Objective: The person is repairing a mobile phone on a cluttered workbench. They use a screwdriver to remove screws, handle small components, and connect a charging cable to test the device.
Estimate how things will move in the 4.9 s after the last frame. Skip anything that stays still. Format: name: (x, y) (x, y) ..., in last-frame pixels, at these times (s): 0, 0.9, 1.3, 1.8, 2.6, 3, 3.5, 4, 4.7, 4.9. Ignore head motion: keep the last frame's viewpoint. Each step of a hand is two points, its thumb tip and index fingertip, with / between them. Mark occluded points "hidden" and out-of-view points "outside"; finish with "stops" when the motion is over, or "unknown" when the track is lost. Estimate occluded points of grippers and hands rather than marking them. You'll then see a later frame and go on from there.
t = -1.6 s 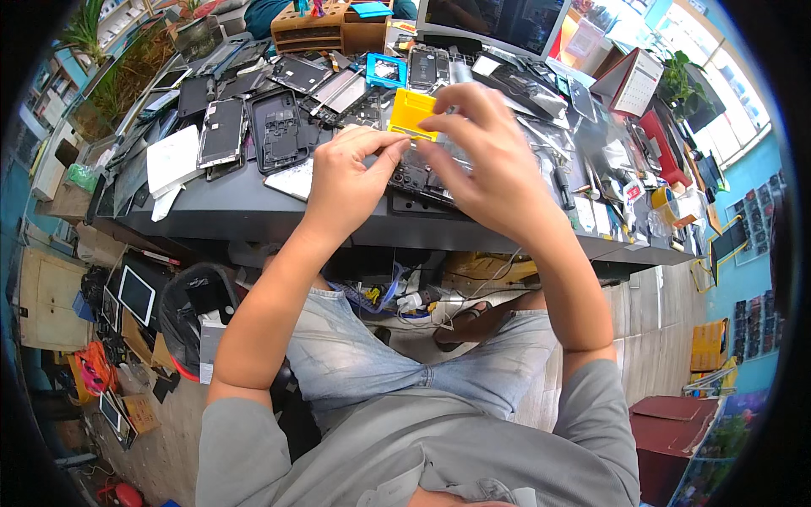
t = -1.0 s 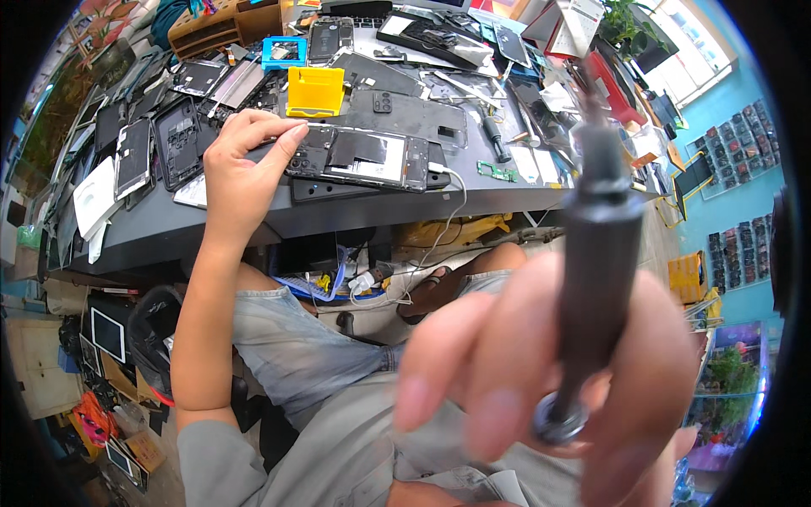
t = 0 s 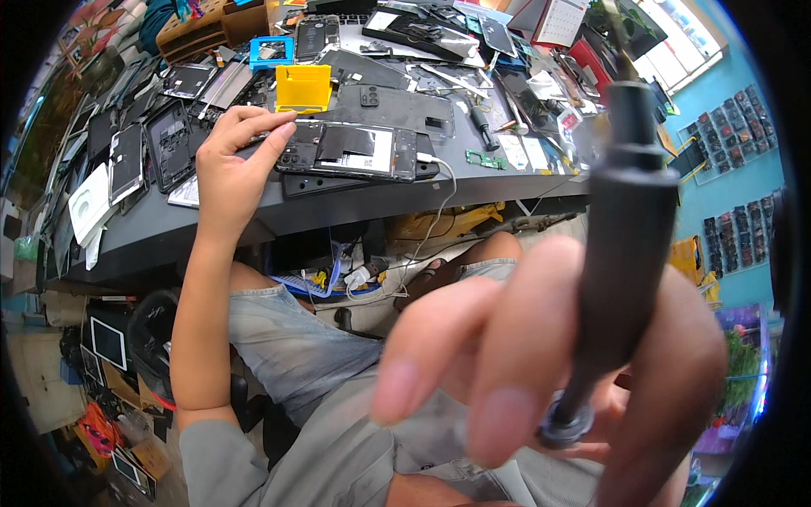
dark grey precision screwdriver: (623, 247) (354, 105) (343, 105) (345, 96) (310, 71) (282, 65) (322, 71) (365, 81) (348, 87) (345, 93)
tiny phone component: (297, 119) (308, 121) (311, 122) (308, 126) (305, 135) (298, 131) (314, 119) (314, 109) stops
left hand: (285, 133)/(287, 116) (303, 137)/(296, 115) (306, 139)/(298, 120) (305, 140)/(294, 125) (297, 143)/(293, 127) (296, 138)/(292, 128) (306, 133)/(297, 121) (306, 124)/(299, 107) stops

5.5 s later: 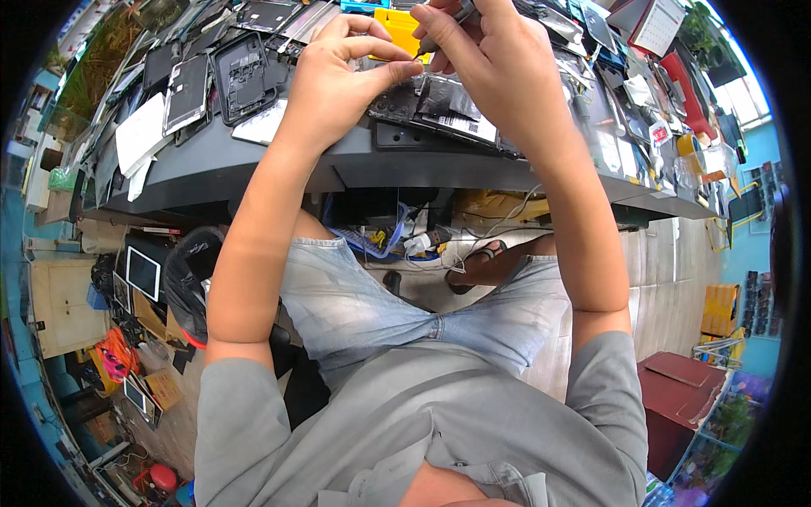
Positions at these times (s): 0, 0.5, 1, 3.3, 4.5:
dark grey precision screwdriver: (441, 30) (436, 42) (436, 43) hidden (396, 36)
left hand: (413, 76)/(403, 58) (387, 61)/(404, 65) (393, 62)/(404, 70) unknown
right hand: (423, 15)/(447, 6) (420, 21)/(440, 19) (422, 26)/(439, 21) (401, 36)/(404, 6) (369, 51)/(397, 6)

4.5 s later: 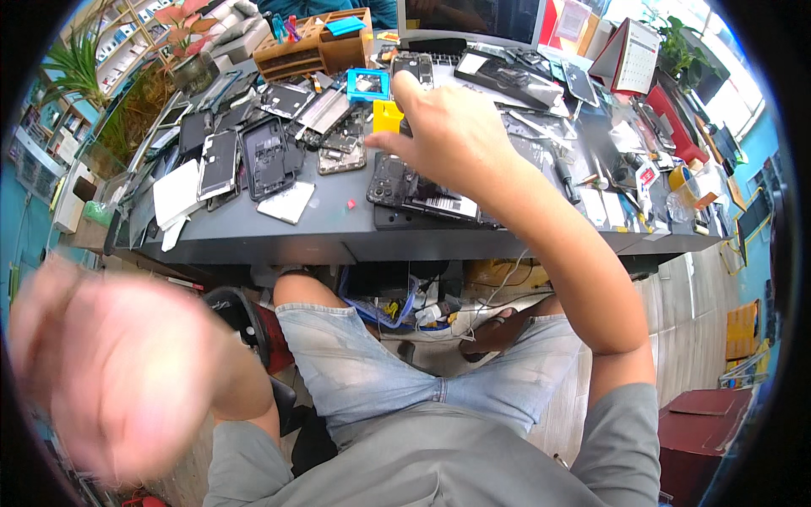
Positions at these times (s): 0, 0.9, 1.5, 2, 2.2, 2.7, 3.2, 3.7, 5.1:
dark grey precision screwdriver: (407, 127) (536, 138) (512, 133) (523, 131) (523, 131) (523, 131) (523, 131) (523, 131) (560, 186)
right hand: (386, 139)/(408, 100) (525, 167)/(526, 157) (521, 162)/(526, 156) (522, 191)/(522, 180) (514, 197)/(515, 186) (513, 198)/(513, 186) (516, 200)/(515, 187) (515, 198)/(514, 185) (575, 176)/(578, 157)

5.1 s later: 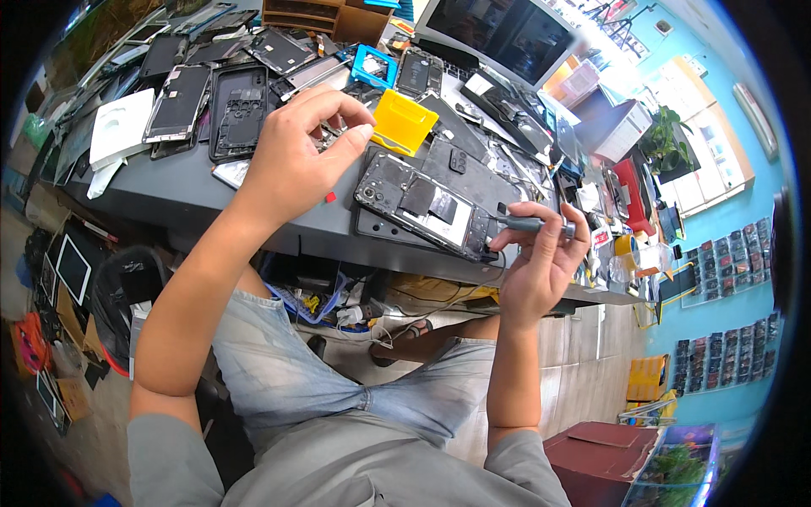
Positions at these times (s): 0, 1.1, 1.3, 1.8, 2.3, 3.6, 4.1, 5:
dark grey precision screwdriver: (530, 224) (519, 216) (516, 208) (520, 190) (515, 193) (506, 195) (514, 193) (515, 194)
left hand: (363, 133)/(361, 125) (360, 134)/(360, 126) (362, 136)/(360, 128) (381, 164)/(382, 137) (380, 165)/(382, 140) stops
right hand: (554, 223)/(561, 205) (529, 206)/(541, 185) (509, 191)/(528, 180) (489, 191)/(519, 178) (481, 195)/(521, 176) (473, 202)/(518, 174) (479, 200)/(516, 177) (480, 189)/(511, 175)

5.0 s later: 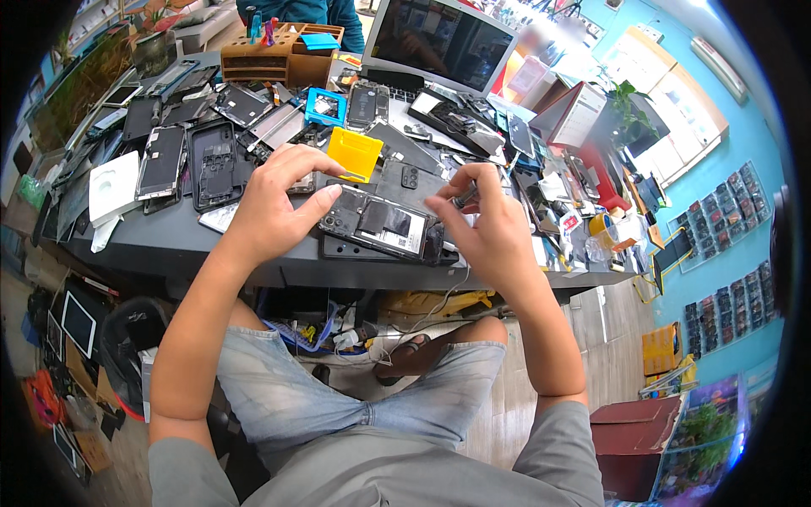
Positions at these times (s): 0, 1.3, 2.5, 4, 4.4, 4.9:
dark grey precision screwdriver: (466, 199) (461, 183) (409, 137) (531, 217) stops
left hand: (333, 193)/(332, 175) (339, 176)/(338, 168) (328, 178)/(327, 169) (303, 180)/(302, 171) (303, 172)/(306, 163) (316, 178)/(313, 169)
right hand: (429, 201)/(457, 182) (452, 184)/(461, 180) (384, 136)/(374, 142) (560, 211)/(545, 206) stops

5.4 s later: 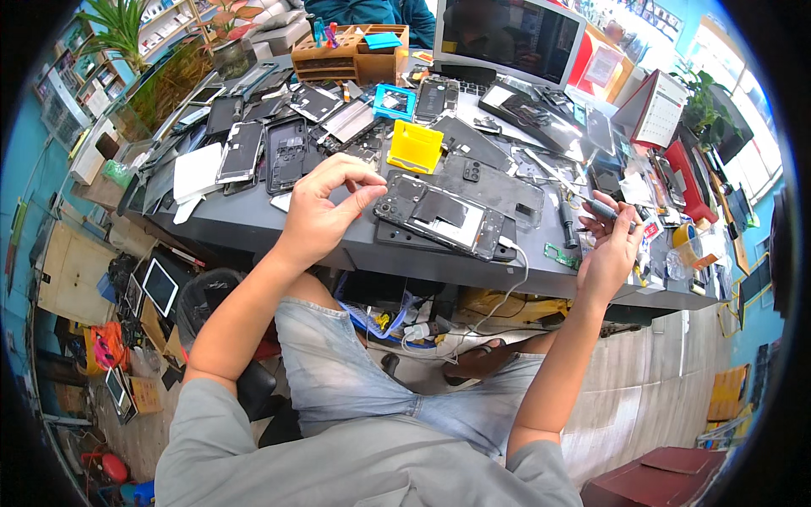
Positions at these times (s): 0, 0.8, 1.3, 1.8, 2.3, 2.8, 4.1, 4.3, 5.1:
dark grey precision screwdriver: (606, 212) (673, 212) (704, 301) (673, 291) (626, 231) (614, 230) (617, 221) stops
left hand: (380, 191)/(378, 182) (371, 194)/(364, 185) (370, 196)/(366, 186) (367, 197)/(364, 187) (361, 186)/(364, 180) (363, 188)/(361, 180) (359, 193)/(361, 182) (365, 189)/(368, 180) (369, 186)/(374, 178)
right hand: (631, 208)/(619, 203) (709, 240)/(694, 210) (706, 380)/(723, 323) (679, 362)/(702, 311) (660, 239)/(646, 228) (647, 228)/(629, 223) (639, 226)/(628, 221) stops

